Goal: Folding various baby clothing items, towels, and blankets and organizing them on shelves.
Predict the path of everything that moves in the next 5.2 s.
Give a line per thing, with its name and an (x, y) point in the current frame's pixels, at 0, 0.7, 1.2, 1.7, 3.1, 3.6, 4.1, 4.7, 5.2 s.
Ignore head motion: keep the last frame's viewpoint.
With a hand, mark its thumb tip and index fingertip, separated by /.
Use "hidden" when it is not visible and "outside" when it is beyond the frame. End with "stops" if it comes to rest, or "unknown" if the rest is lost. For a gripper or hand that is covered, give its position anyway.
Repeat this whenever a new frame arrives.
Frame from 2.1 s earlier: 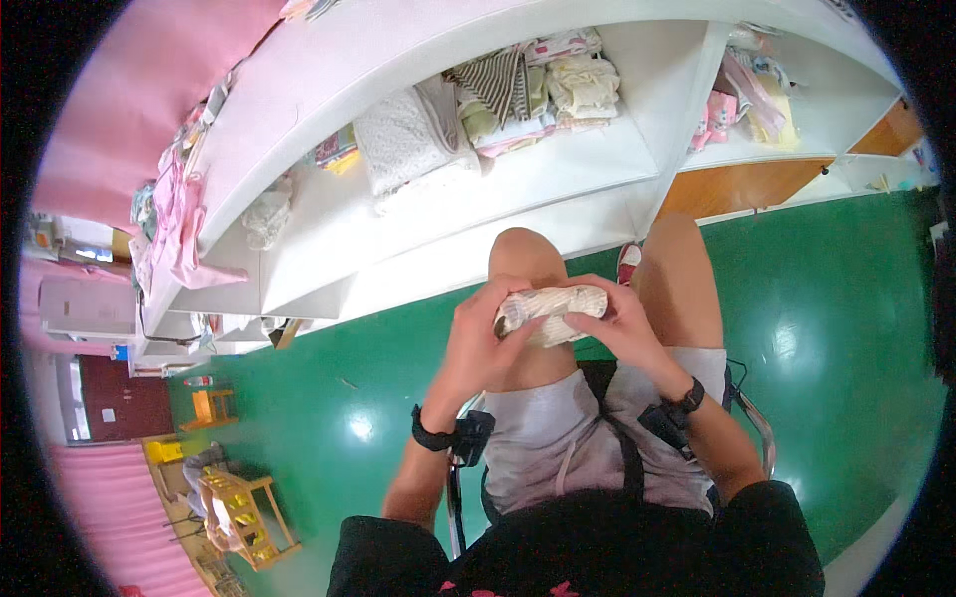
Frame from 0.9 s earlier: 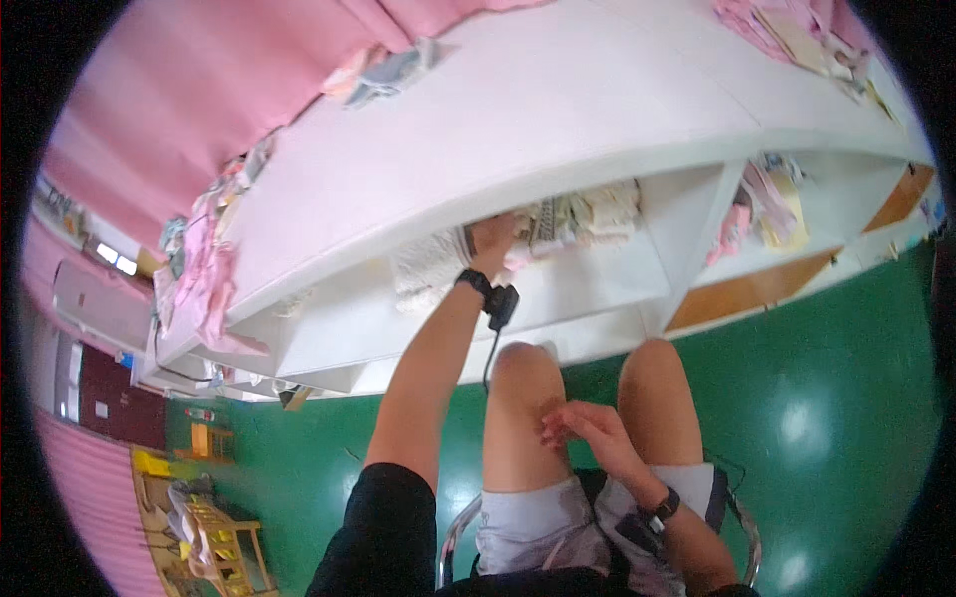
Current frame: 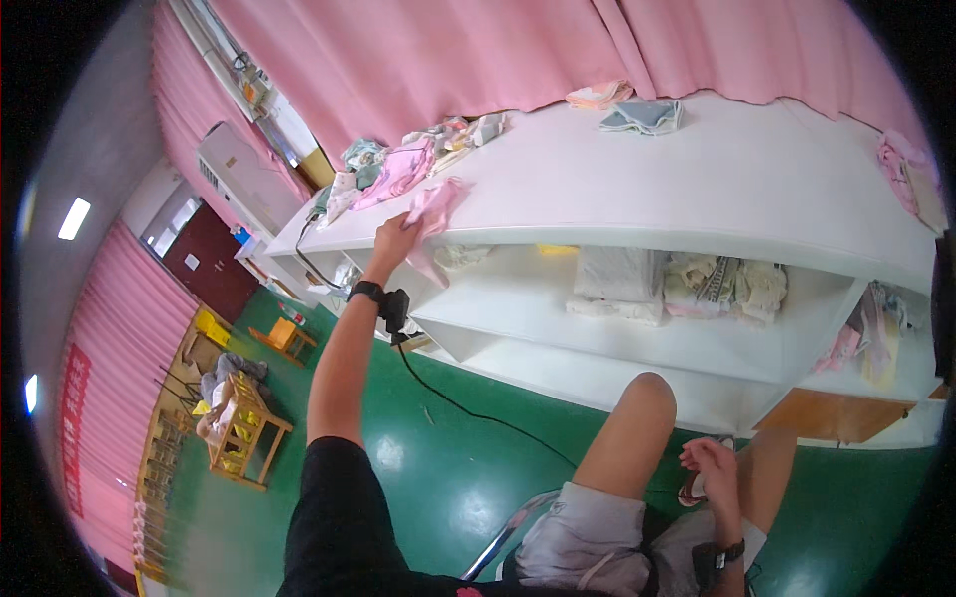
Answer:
pink baby garment with ties: (432, 216) (738, 438) (740, 435) (736, 451) (730, 475) (707, 463) (707, 472) (740, 464) (738, 452)
left hand: (421, 226)/(412, 213) (703, 434)/(705, 416) (728, 406)/(730, 396) (722, 457)/(715, 445) (719, 469)/(718, 458) (725, 440)/(714, 439) (731, 448)/(718, 445) (720, 480)/(724, 464) (717, 447)/(706, 438)
right hand: (695, 446)/(687, 448) (732, 439)/(735, 418) (732, 452)/(749, 435) (738, 469)/(761, 441) (755, 467)/(752, 461) (717, 485)/(726, 485) (692, 509)/(699, 493) (760, 463)/(772, 466) (760, 465)/(767, 469)

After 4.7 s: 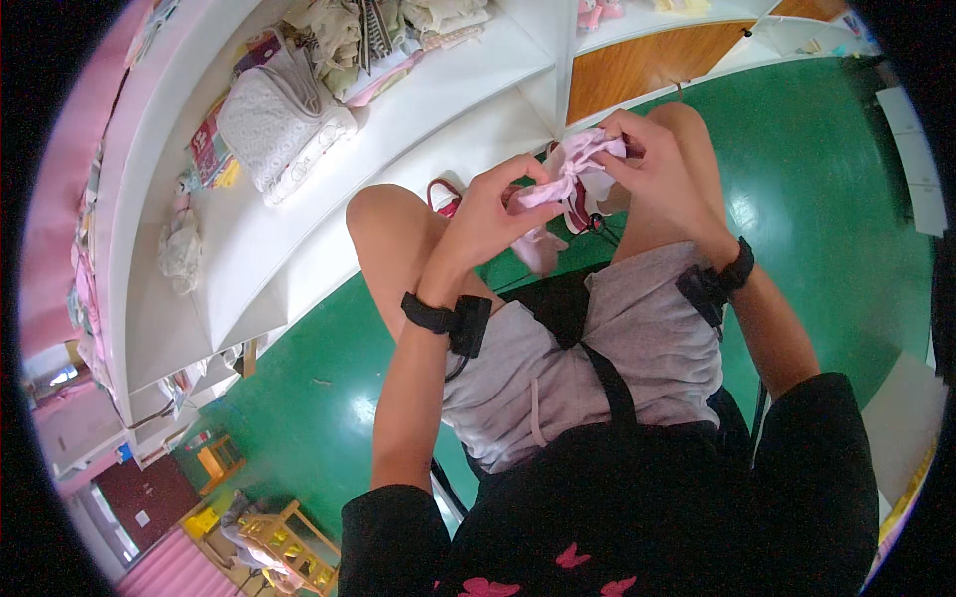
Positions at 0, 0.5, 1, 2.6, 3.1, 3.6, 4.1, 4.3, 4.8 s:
pink baby garment with ties: (568, 176) (553, 165) (540, 177) (555, 191) (558, 189) (550, 180) (554, 193) (557, 197) (552, 205)
left hand: (559, 214)/(547, 193) (521, 181)/(498, 184) (508, 176)/(486, 176) (548, 188)/(528, 181) (556, 192)/(543, 168) (558, 196)/(543, 150) (545, 200)/(544, 164) (554, 200)/(549, 177) (554, 191)/(539, 177)
right hand: (592, 157)/(612, 150) (595, 159)/(608, 156) (581, 177)/(590, 158) (565, 191)/(566, 201) (567, 185)/(559, 189) (557, 220)/(550, 190) (553, 222)/(538, 184) (566, 215)/(556, 186) (563, 209)/(568, 183)

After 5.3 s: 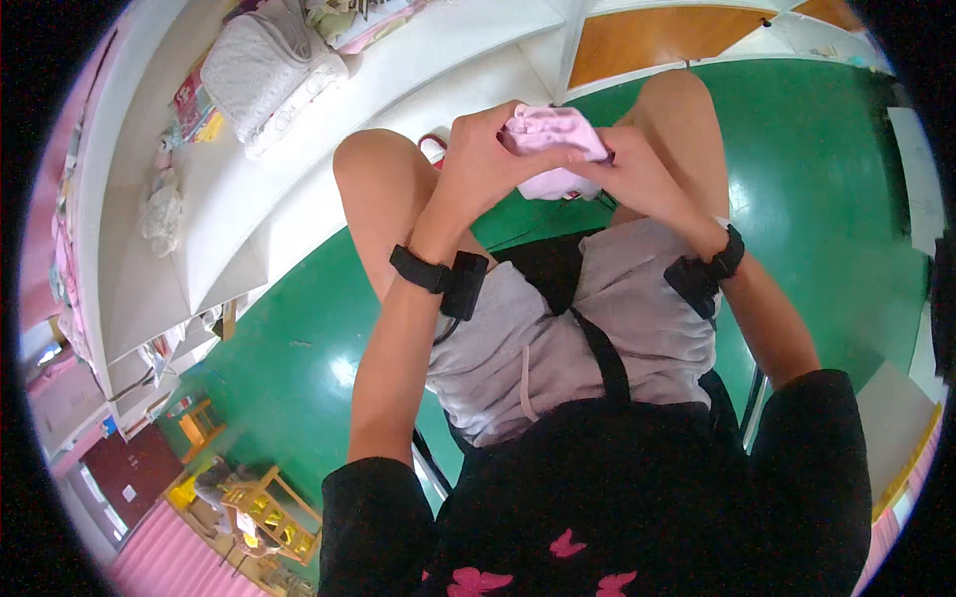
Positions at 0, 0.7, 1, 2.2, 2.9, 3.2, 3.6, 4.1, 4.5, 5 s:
pink baby garment with ties: (554, 146) (527, 149) (562, 144) (588, 132) (547, 222) (555, 177) (553, 153) (575, 133) (582, 152) (576, 153)
left hand: (570, 155)/(542, 132) (494, 101)/(481, 94) (521, 111)/(507, 96) (560, 164)/(579, 146) (573, 169)/(568, 147) (552, 143)/(539, 131) (540, 121)/(527, 110) (558, 162)/(569, 131) (561, 149)/(556, 117) (562, 146)/(545, 135)
right hand: (569, 170)/(573, 156) (564, 200)/(582, 186) (571, 146)/(572, 156) (632, 81)/(570, 96) (558, 190)/(537, 180) (553, 158)/(547, 135) (557, 165)/(548, 163) (600, 115)/(560, 110) (587, 173)/(559, 122) (582, 142)/(578, 120)

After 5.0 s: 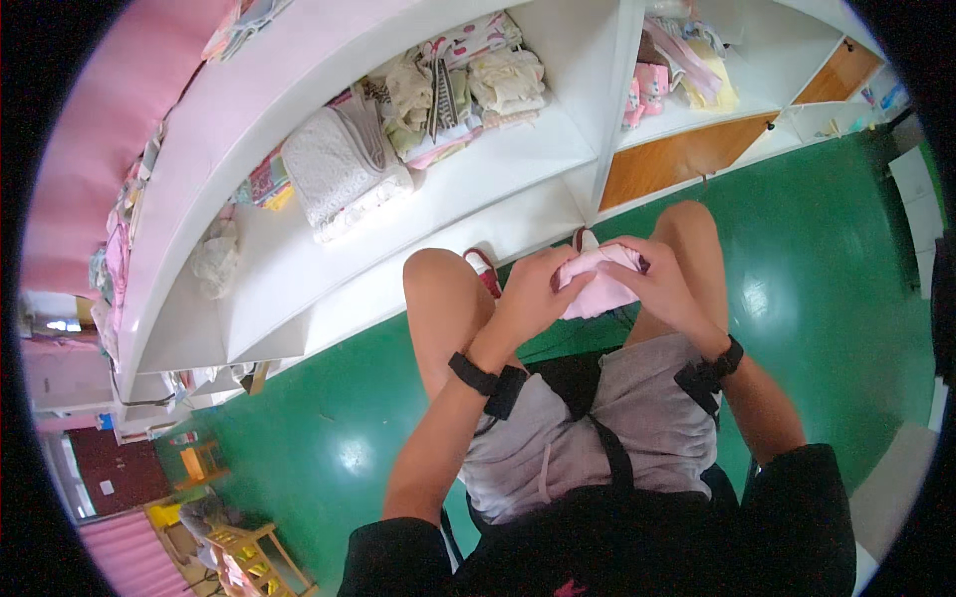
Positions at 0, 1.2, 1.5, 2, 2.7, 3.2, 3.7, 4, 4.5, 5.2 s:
pink baby garment with ties: (599, 281) (582, 266) (533, 226) (390, 201) (538, 126) stops
blue-grey cloth with white trim: (257, 18) (257, 18) (257, 18) (257, 18) (257, 18) (257, 18) (278, 1) (300, 3) (378, 80) (559, 221)
left hand: (588, 274)/(575, 264) (579, 256)/(566, 245) (523, 217)/(505, 211) (381, 214)/(383, 202) (528, 134)/(511, 135) outside (295, 23)/(293, 20) (299, 50)/(284, 54) (338, 132)/(336, 69) (499, 181)/(495, 183)
right hand: (604, 271)/(602, 251) (608, 274)/(601, 246) (627, 267)/(610, 221) (619, 279)/(590, 257) (615, 292)/(591, 279) (613, 285)/(598, 277) (604, 287)/(596, 283) (607, 290)/(600, 283) (594, 286)/(584, 276) (616, 249)/(594, 244)

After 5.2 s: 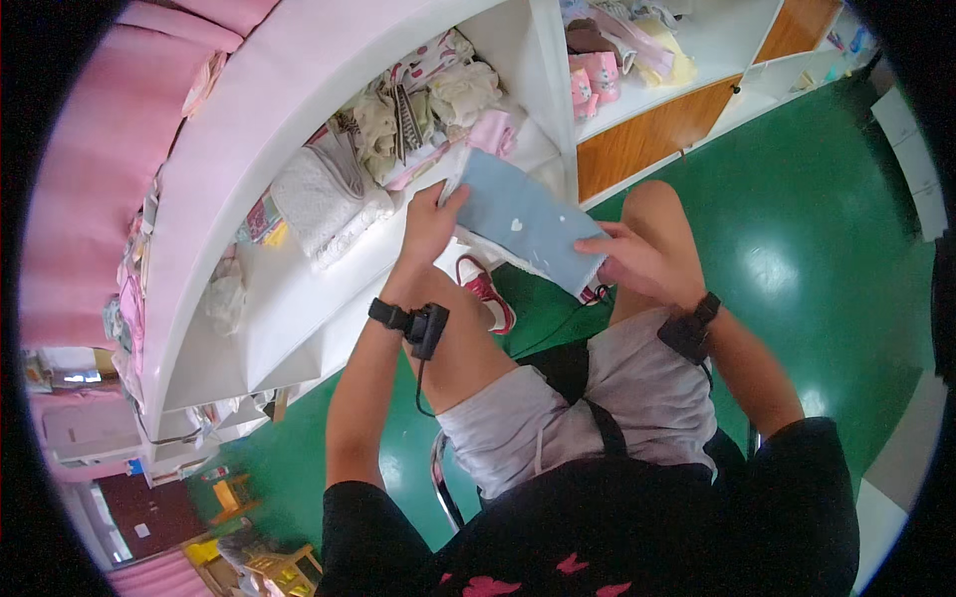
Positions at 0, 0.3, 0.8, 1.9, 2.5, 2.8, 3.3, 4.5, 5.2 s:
blue-grey cloth with white trim: (526, 221) (581, 225) (563, 241) (452, 189) (426, 196) stops
pink and yellow checkered towel: (203, 84) (203, 84) (203, 84) (203, 84) (203, 84) (203, 84) (198, 100) (532, 210) (440, 189)
left hand: (464, 193)/(463, 195) (575, 250)/(579, 216) (548, 242)/(541, 242) (429, 219)/(401, 187) (185, 106)/(176, 101) (206, 100)/(186, 83) (189, 95)/(186, 93) (515, 187)/(497, 174) (507, 177)/(488, 159)
right hand: (581, 239)/(563, 237) (605, 198)/(573, 198) (584, 235)/(567, 223) (592, 240)/(580, 233) (566, 260)/(554, 260) (542, 256)/(530, 260) (538, 269)/(525, 265) (533, 230)/(527, 213) (487, 164)/(490, 157)

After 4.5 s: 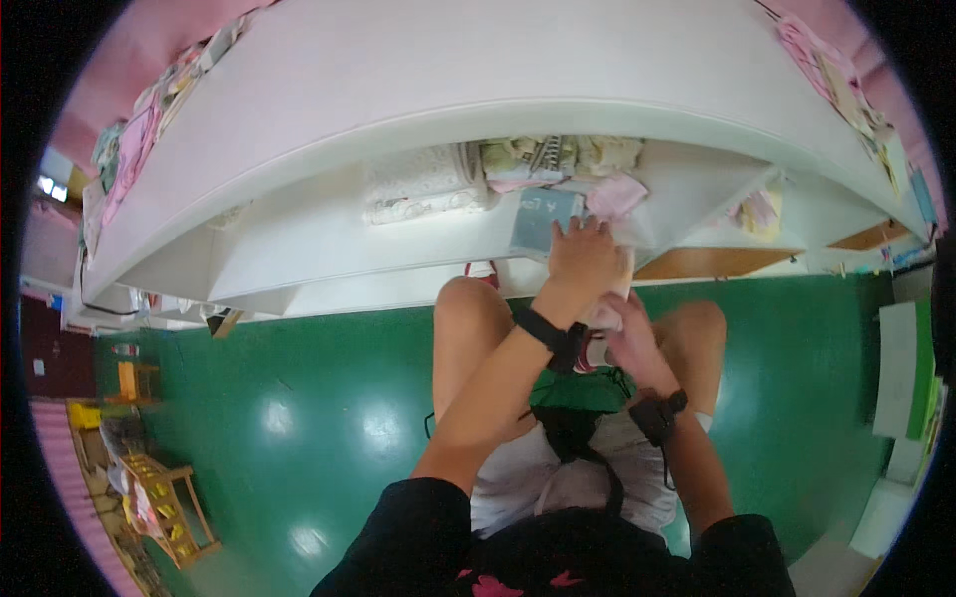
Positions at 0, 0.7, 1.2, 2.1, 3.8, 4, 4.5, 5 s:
pink and yellow checkered towel: (615, 284) (542, 215) (542, 199) (528, 200) (545, 214) stops
beige cloth with white trim: (847, 101) (847, 101) (847, 101) (836, 86) (665, 291) (670, 286) (653, 302) (688, 255)
left hand: (614, 256)/(601, 233) (611, 243)/(598, 214) (614, 237)/(606, 216) (586, 213)/(572, 209) (691, 258)/(675, 278) (683, 265)/(666, 279) (659, 295)/(649, 293) (639, 203)/(634, 202)
right hand: (608, 302)/(605, 281) (593, 218)/(592, 210) (601, 237)/(595, 232) (844, 127)/(843, 104) (668, 293)/(681, 268) (654, 294)/(677, 261) (644, 310)/(648, 284) (756, 261)/(737, 251)

